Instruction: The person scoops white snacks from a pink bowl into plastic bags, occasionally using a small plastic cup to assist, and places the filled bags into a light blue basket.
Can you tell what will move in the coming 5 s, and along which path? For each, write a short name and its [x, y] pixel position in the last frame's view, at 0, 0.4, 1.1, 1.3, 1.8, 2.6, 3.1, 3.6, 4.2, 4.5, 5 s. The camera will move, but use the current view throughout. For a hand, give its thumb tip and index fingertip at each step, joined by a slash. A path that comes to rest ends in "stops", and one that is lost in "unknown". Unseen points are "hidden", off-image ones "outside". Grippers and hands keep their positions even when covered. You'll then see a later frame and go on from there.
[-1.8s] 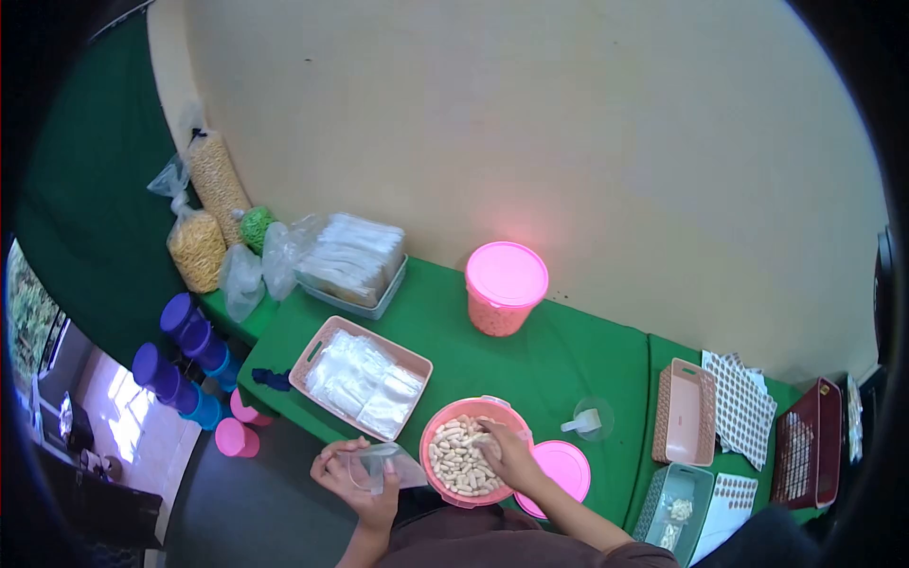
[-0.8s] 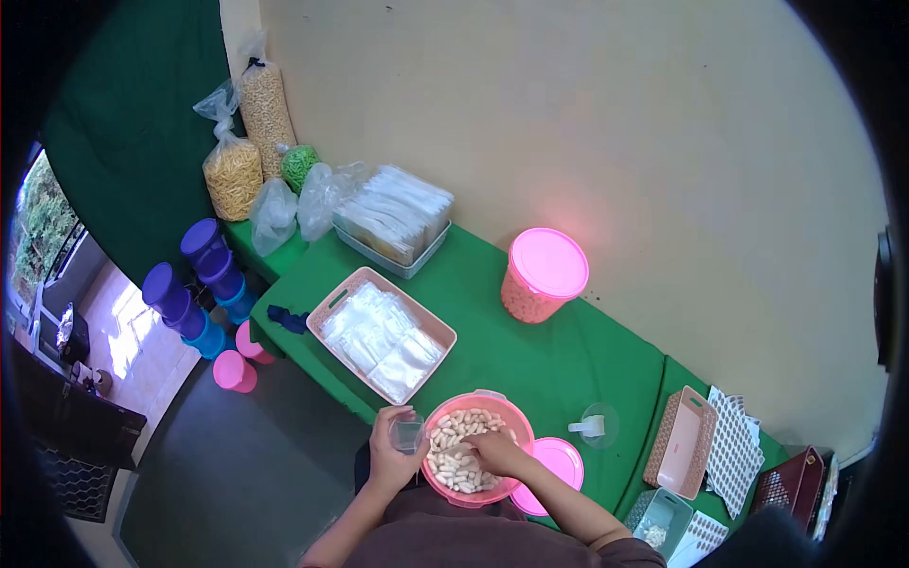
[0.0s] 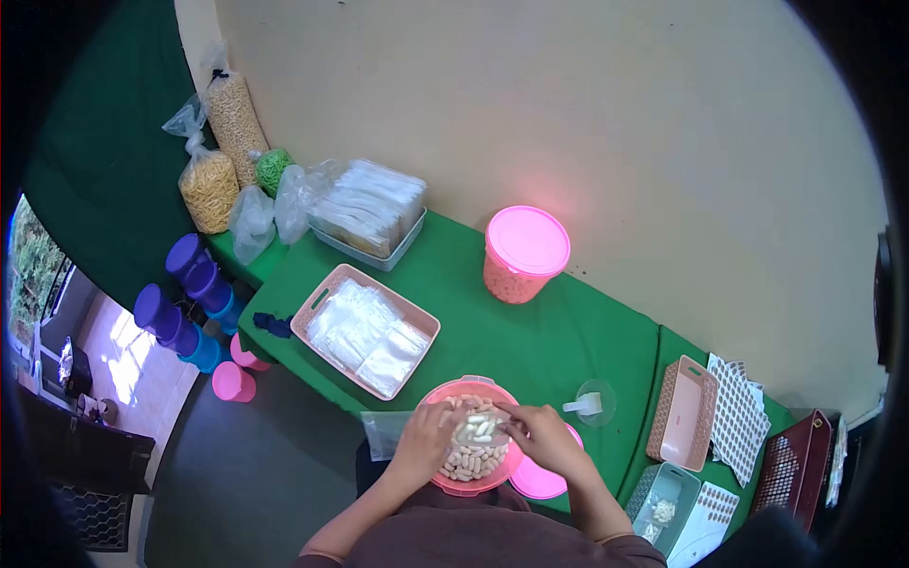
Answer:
translucent plastic scoop: [486, 426] [500, 440] [472, 438] [471, 440] [495, 432] [511, 445] [489, 463] [516, 438] [485, 423] [488, 418] [512, 413]
clear zip bag for white snacks: [393, 433] [415, 436] [413, 416] [420, 411] [445, 418] [474, 417] [469, 410] [436, 358] [433, 359] [433, 347] [452, 383]
left hand: [448, 441]/[467, 405] [480, 452]/[489, 415] [432, 417]/[410, 379] [438, 415]/[421, 376] [447, 411]/[453, 385] [480, 452]/[522, 428] [473, 441]/[507, 402] [453, 377]/[458, 324] [446, 374]/[457, 333] [445, 362]/[456, 324] [461, 417]/[493, 375]
right hand: [504, 430]/[496, 406] [508, 453]/[507, 412] [480, 430]/[476, 422] [478, 427]/[475, 424] [538, 430]/[527, 425] [540, 467]/[545, 455] [488, 491]/[515, 488] [527, 450]/[531, 447] [503, 418]/[505, 415] [519, 421]/[514, 415] [531, 418]/[540, 411]

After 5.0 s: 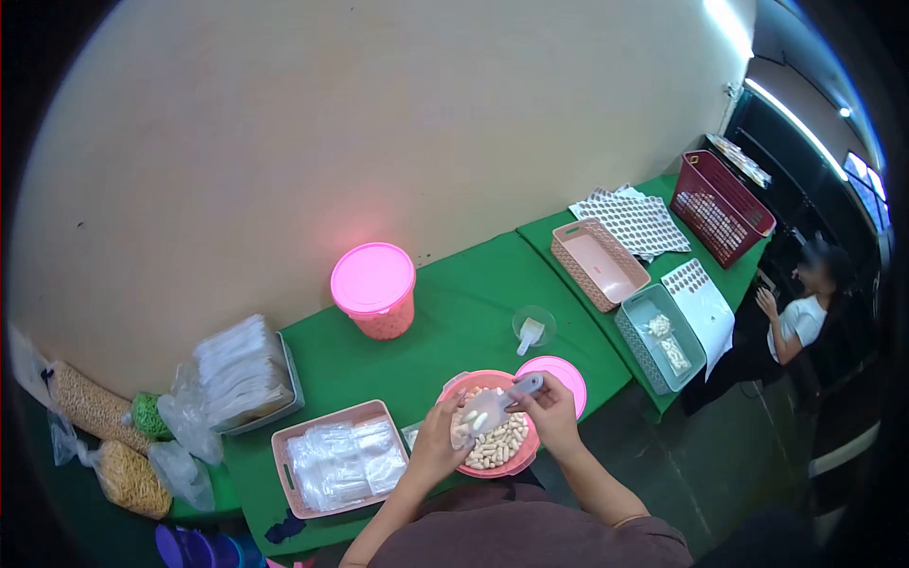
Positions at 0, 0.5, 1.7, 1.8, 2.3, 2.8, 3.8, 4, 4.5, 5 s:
translucent plastic scoop: [498, 402] [485, 410] [521, 373] [502, 406] hidden hidden [492, 421] stops
clear zip bag for white snacks: [438, 429] [401, 432] [428, 422] [442, 422] [484, 426] [480, 426] [659, 332] stops
empty clear zip bag: hidden hidden hidden hidden hidden hidden [365, 456] [358, 458] [508, 408] [500, 412]
left hand: [473, 441]/[459, 396] [391, 398]/[336, 377] [473, 411]/[453, 388] [435, 420]/[430, 385] [501, 399]/[493, 394] [511, 398]/[509, 383] [357, 452]/[354, 455] [342, 455]/[339, 455] [490, 405]/[483, 393] [496, 419]/[485, 410]
right hand: [516, 392]/[514, 381] [497, 390]/[494, 386] [545, 366]/[547, 351] [523, 392]/[521, 385] [515, 389]/[507, 386] [546, 390]/[535, 390] [577, 368]/[577, 355] [578, 362]/[577, 348] [530, 386]/[518, 371] [526, 397]/[526, 396]

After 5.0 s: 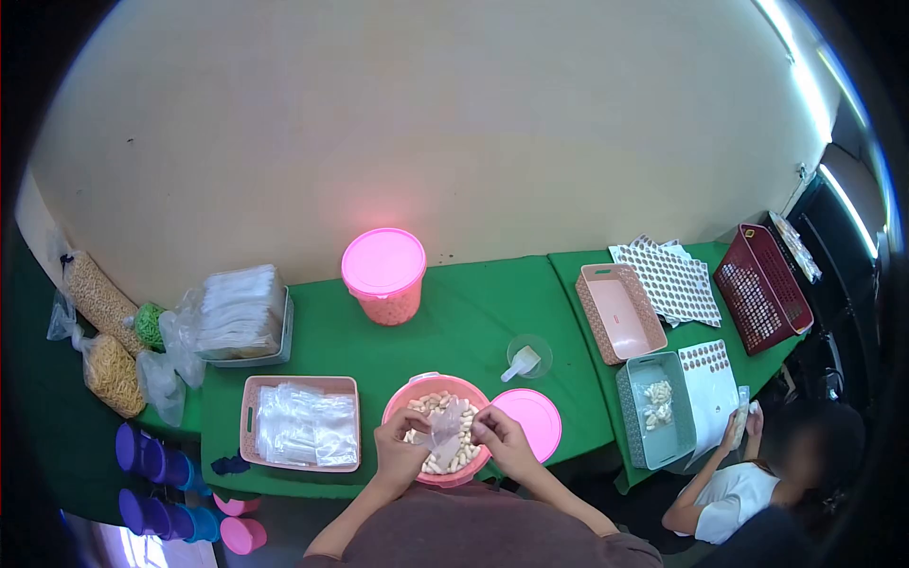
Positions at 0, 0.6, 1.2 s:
empty clear zip bag: [445, 430] [422, 426] [422, 444]
left hand: [438, 436]/[428, 423] [459, 450]/[463, 419] [446, 455]/[420, 423]
right hand: [474, 425]/[475, 424] [459, 448]/[455, 443] [434, 468]/[437, 412]

